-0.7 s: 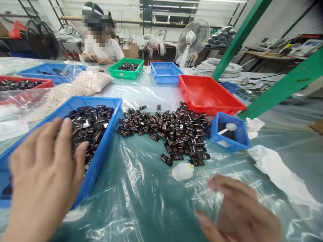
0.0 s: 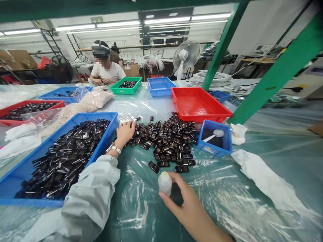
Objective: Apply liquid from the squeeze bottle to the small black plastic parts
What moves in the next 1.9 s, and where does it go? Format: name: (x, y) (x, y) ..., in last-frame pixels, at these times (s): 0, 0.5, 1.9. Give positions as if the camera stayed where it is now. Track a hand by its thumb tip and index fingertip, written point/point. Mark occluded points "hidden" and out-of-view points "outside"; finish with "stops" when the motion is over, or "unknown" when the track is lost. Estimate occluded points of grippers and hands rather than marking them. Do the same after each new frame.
translucent squeeze bottle with yellow nozzle: (165, 183) (164, 185) (153, 185)
left hand: (135, 125)/(132, 121) (146, 142)/(146, 135) (131, 188)/(131, 190)
right hand: (163, 190)/(162, 176) (163, 193)/(161, 178) (149, 190)/(150, 181)

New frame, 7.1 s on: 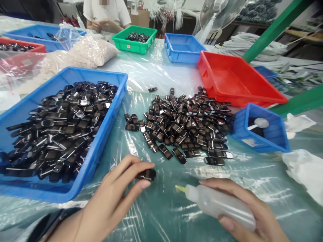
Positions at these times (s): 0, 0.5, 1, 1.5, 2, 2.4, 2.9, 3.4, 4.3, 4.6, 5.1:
translucent squeeze bottle with yellow nozzle: (220, 205) (214, 173) (212, 171) (212, 171) (212, 171) (212, 171) (211, 169) (207, 171) (205, 199) (203, 200) (201, 202)
small black plastic part: (147, 175) (143, 167) (145, 175) (152, 195) (150, 194) hidden hidden hidden hidden hidden hidden
small black plastic part: hidden hidden hidden hidden hidden hidden hidden (157, 182) (150, 180) (151, 182) (155, 188)
left hand: (145, 177)/(156, 168) (139, 163)/(142, 185) (143, 171)/(142, 193) (150, 186)/(153, 211) (136, 189)/(144, 201) (148, 162)/(142, 135) (136, 145)/(145, 143) (164, 181)/(159, 194) (158, 185)/(164, 175) (158, 187)/(167, 172) (163, 195)/(168, 184)
right hand: (215, 207)/(206, 185) (215, 189)/(236, 179) (167, 166)/(156, 165) (157, 198)/(161, 197) (157, 210)/(162, 201) (213, 175)/(235, 150) (205, 174)/(202, 157) (199, 175)/(198, 160) (195, 202)/(190, 180) (192, 205)/(188, 182) (191, 217)/(186, 185)

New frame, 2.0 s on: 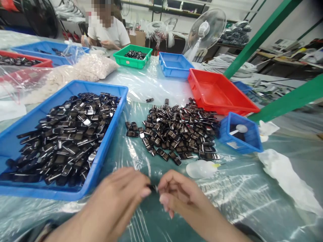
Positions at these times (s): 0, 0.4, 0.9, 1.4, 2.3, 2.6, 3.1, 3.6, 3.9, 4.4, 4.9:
translucent squeeze bottle with yellow nozzle: (202, 169) (202, 169) (202, 168) (199, 170) (197, 192) (195, 192) (193, 194) (192, 193) (192, 193) stops
small black plastic part: hidden hidden hidden (157, 181) (150, 179) (151, 181) (155, 186) (155, 188) (156, 188) (155, 189) (156, 185)
left hand: (140, 183)/(147, 194) (149, 161)/(143, 139) (137, 149)/(144, 147) (162, 179)/(159, 191) (158, 183)/(162, 174) (158, 185)/(165, 171) (162, 191)/(166, 182) (161, 192)/(168, 181) (162, 193)/(167, 184) (161, 194)/(164, 187) (157, 189)/(166, 173)
right hand: (158, 201)/(162, 193) (203, 172)/(218, 150) (197, 172)/(194, 158) (192, 174)/(191, 161) (189, 196)/(184, 176) (187, 199)/(182, 178) (187, 209)/(181, 181) (186, 209)/(180, 180) (185, 208)/(179, 181) stops

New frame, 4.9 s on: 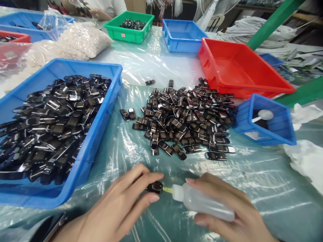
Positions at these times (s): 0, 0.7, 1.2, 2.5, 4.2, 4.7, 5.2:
translucent squeeze bottle with yellow nozzle: (203, 202) (204, 202) (209, 201) (212, 161) stops
small black plastic part: (155, 187) (155, 190) (153, 184) (148, 179) hidden hidden hidden
left hand: (155, 193)/(167, 172) (157, 197)/(168, 182) (153, 188)/(164, 174) (147, 183)/(161, 169) (155, 161)/(157, 147) (153, 161)/(157, 147) (155, 169)/(154, 175)
right hand: (193, 214)/(186, 183) (197, 213)/(187, 184) (199, 210)/(192, 180) (162, 171)/(163, 179) unknown

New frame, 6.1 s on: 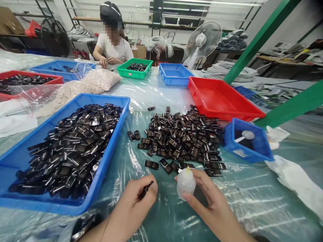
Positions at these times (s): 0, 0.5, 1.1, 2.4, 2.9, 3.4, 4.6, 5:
translucent squeeze bottle with yellow nozzle: (186, 184) (197, 202) (197, 211) hidden hidden (198, 213) (203, 206) (203, 208)
small black plastic part: (146, 190) (153, 190) (153, 194) (156, 203) (156, 203) (155, 201) (160, 201) (159, 201)
left hand: (158, 179)/(147, 198) (151, 189)/(158, 197) (156, 199)/(161, 193) (160, 211)/(162, 196) (159, 210)/(161, 196) (160, 207)/(164, 197) (156, 205)/(165, 191) (156, 206)/(164, 191)
right hand: (182, 187)/(181, 173) (192, 206)/(190, 184) (191, 215)/(187, 193) unknown

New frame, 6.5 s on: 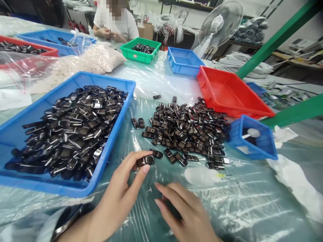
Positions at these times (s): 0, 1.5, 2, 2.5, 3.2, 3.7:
translucent squeeze bottle with yellow nozzle: (202, 177) (202, 177) (202, 177) (204, 177) (205, 187) (207, 192)
small black plastic part: (145, 161) (168, 199) hidden hidden hidden hidden
small black plastic part: (157, 154) (157, 154) (157, 154) (162, 166) (156, 168) (160, 170)
left hand: (148, 164)/(153, 154) (162, 203)/(180, 191) (147, 164)/(153, 142) (163, 168)/(166, 172) (160, 168)/(160, 172) (158, 172)/(169, 163)
right hand: (162, 199)/(154, 189) (176, 198)/(173, 193) (227, 190)/(235, 165) (200, 181)/(196, 163) (202, 190)/(198, 173) (205, 191)/(193, 179)

